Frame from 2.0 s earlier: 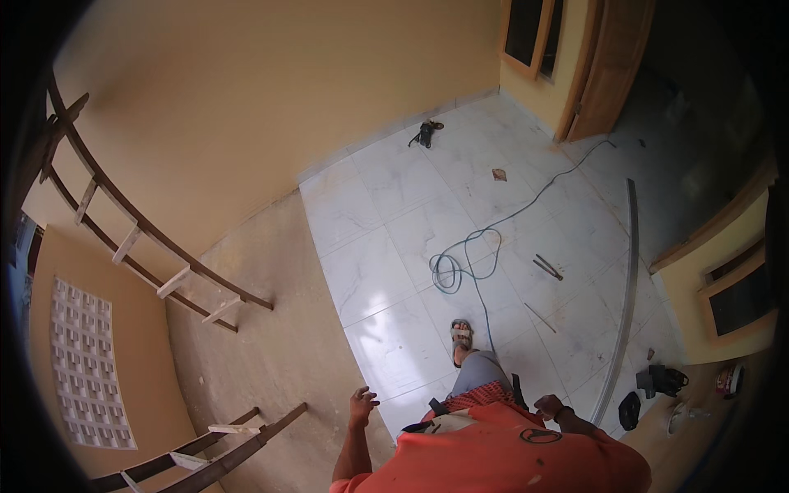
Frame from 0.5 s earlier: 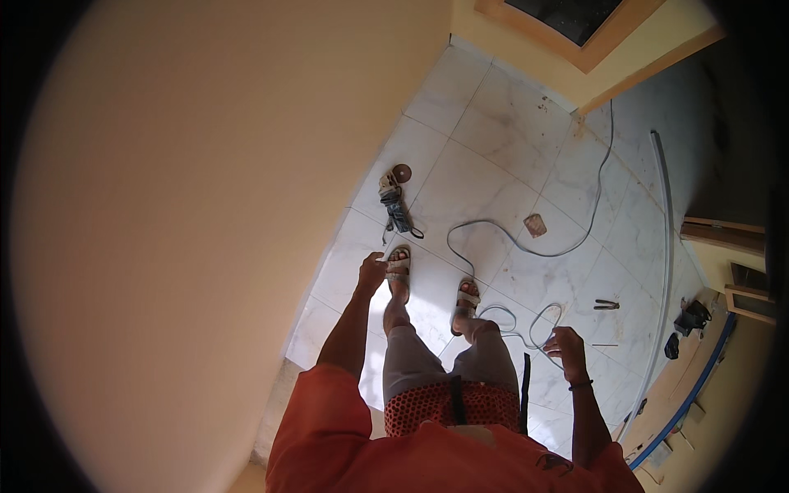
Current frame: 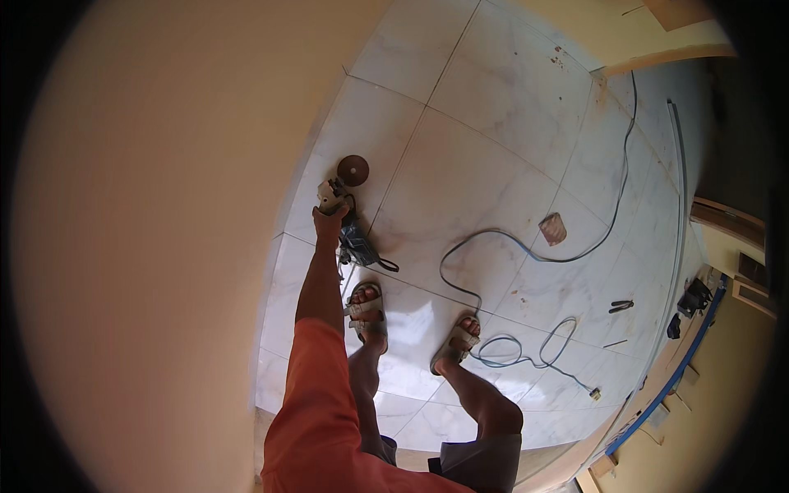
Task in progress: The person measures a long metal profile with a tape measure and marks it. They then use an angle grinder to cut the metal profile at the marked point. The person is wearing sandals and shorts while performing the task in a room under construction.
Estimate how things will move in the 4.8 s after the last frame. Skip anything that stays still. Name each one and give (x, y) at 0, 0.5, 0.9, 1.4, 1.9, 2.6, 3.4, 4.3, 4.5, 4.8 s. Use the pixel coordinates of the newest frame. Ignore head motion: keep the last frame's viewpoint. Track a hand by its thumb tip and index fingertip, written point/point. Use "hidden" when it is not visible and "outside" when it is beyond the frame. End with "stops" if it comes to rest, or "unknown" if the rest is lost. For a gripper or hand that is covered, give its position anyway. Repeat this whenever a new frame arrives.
angle grinder with black cord: (346, 226) (368, 259) (503, 416) hidden hidden hidden outside outside (662, 487) (668, 477)
left hand: (346, 207)/(324, 203) (362, 242)/(346, 229) (481, 410)/(458, 356) unknown
right hand: outside (546, 442)/(543, 438) (510, 487)/(510, 471) unknown

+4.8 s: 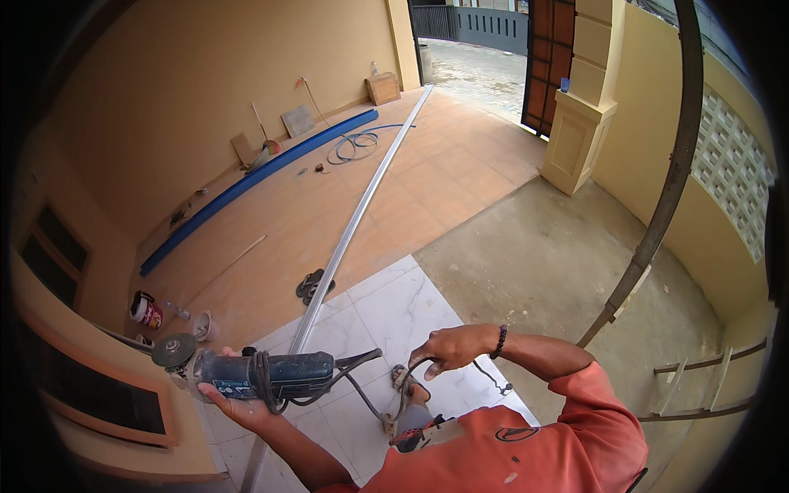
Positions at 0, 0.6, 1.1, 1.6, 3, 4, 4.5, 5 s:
angle grinder with black cord: (250, 373) (193, 316) (174, 289) (164, 349) (168, 273) (226, 196) (249, 187) (255, 166)
left hand: (200, 383)/(208, 354) (159, 328)/(166, 304) (157, 274)/(136, 298) (122, 350)/(120, 361) (145, 266)/(137, 285) (216, 176)/(204, 188) (248, 172)/(224, 182) (267, 169)/(243, 165)
right hand: (424, 373)/(413, 364) (419, 155)/(421, 163) (364, 166)/(365, 171) (358, 141)/(361, 143) (299, 170)/(308, 175) (259, 211)/(240, 213) (275, 195)/(257, 190) (258, 143)/(256, 154)

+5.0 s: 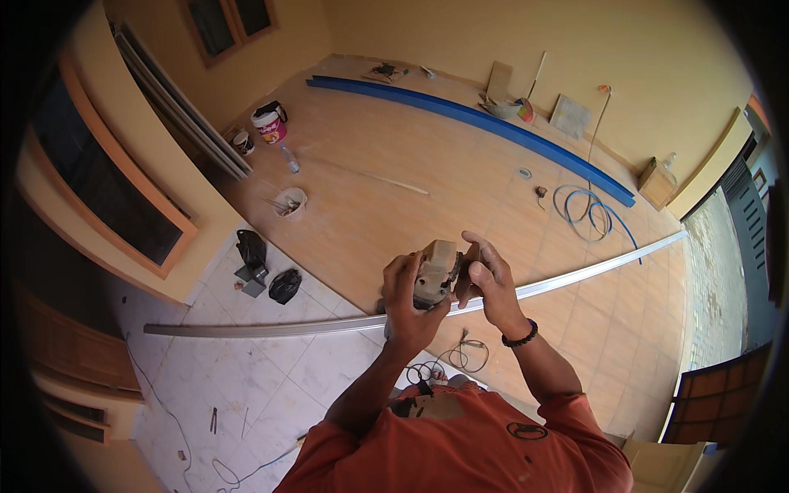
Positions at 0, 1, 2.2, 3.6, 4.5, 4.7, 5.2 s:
angle grinder with black cord: (432, 281) (436, 272) (334, 235) (253, 302) (339, 387) (361, 376) (360, 372)
left hand: (444, 297)/(417, 254) (446, 284)/(410, 245) (323, 238)/(337, 223) (192, 318)/(205, 255) (353, 388)/(348, 381) (374, 381)/(366, 371) (367, 369)/(367, 367)
right hand: (474, 265)/(463, 240) (441, 274)/(467, 217) (437, 347)/(437, 345) (686, 159)/(682, 145) (450, 384)/(440, 368) (388, 398)/(379, 366) (385, 370)/(381, 358)

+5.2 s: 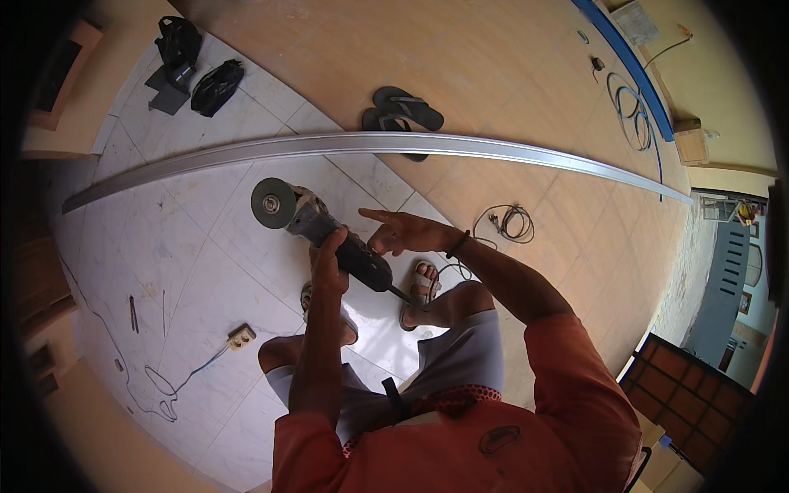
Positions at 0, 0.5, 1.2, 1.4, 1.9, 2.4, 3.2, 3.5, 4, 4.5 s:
angle grinder with black cord: (330, 237) (314, 224) (326, 214) (327, 213) (330, 213) (341, 216) (335, 220) stops
cream power strip with blue cable: (240, 336) (240, 336) (240, 336) (240, 336) (240, 336) (240, 336) (239, 338) (246, 331) stops
left hand: (345, 232)/(344, 226) (320, 216)/(320, 218) (329, 205)/(330, 205) (330, 204)/(331, 204) (334, 204)/(334, 206) (337, 208)/(323, 213) (226, 333)/(231, 346) (243, 323)/(253, 341) (247, 325)/(250, 322) (242, 338)/(243, 328)
right hand: (385, 239)/(375, 209) (489, 224)/(491, 219) (569, 212)/(569, 211) (579, 208)/(575, 204) (566, 192)/(553, 189) (448, 177)/(441, 168) (309, 231)/(311, 230) (298, 247)/(303, 247) (264, 306)/(267, 304) (249, 323)/(250, 319)

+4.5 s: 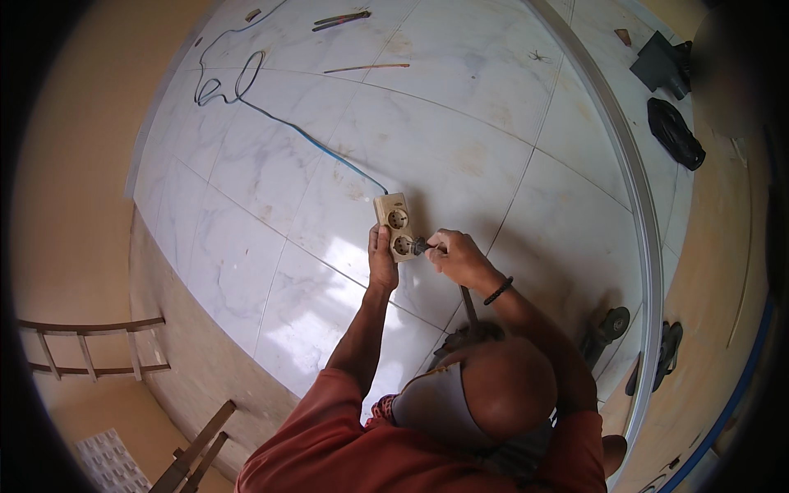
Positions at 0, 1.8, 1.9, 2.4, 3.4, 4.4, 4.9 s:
angle grinder with black cord: (600, 338) (600, 338) (600, 338) (582, 350) hidden hidden outside
cream power strip with blue cable: (396, 227) (402, 235) (396, 238) (363, 239) (282, 214) (298, 224) (307, 229)
left hand: (379, 227)/(392, 222) (405, 244)/(395, 219) (398, 246)/(387, 221) (366, 248)/(350, 225) (285, 206)/(266, 206) (643, 376)/(661, 390) (640, 234)/(645, 236)
right hand: (430, 254)/(432, 249) (443, 270)/(447, 253) (469, 270)/(473, 254) (569, 353)/(585, 350) unknown

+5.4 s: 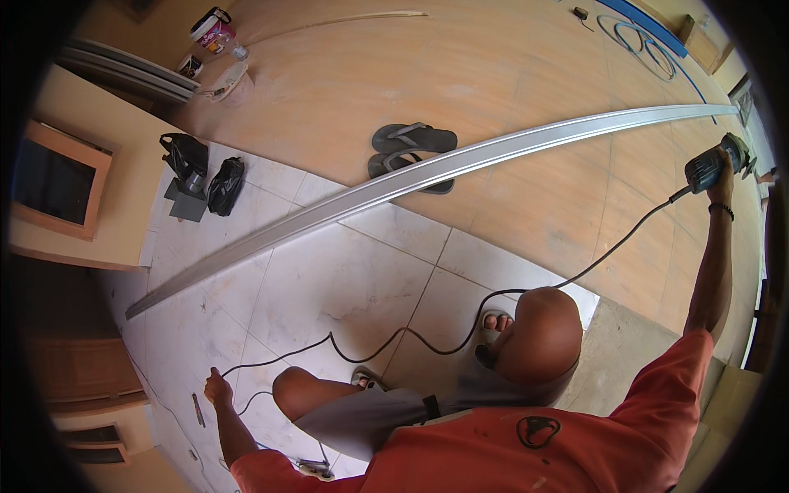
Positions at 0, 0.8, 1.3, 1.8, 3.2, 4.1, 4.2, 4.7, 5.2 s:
angle grinder with black cord: (715, 164) (580, 218) (587, 222) (588, 226) (576, 218) stops
left hand: (216, 378)/(215, 374) (306, 393)/(299, 390) (336, 412)/(330, 409) (341, 407)/(336, 404) outside (130, 352)/(139, 350) (127, 332)/(137, 331) (153, 169)/(162, 169) (258, 49)/(268, 60)
right hand: (717, 149)/(711, 150) (575, 215)/(580, 221) (576, 219)/(585, 222) (579, 221)/(587, 225) (152, 239)/(179, 246) (161, 297)/(169, 293) (221, 381)/(234, 381) (326, 489)/(327, 477) (708, 210)/(695, 211)

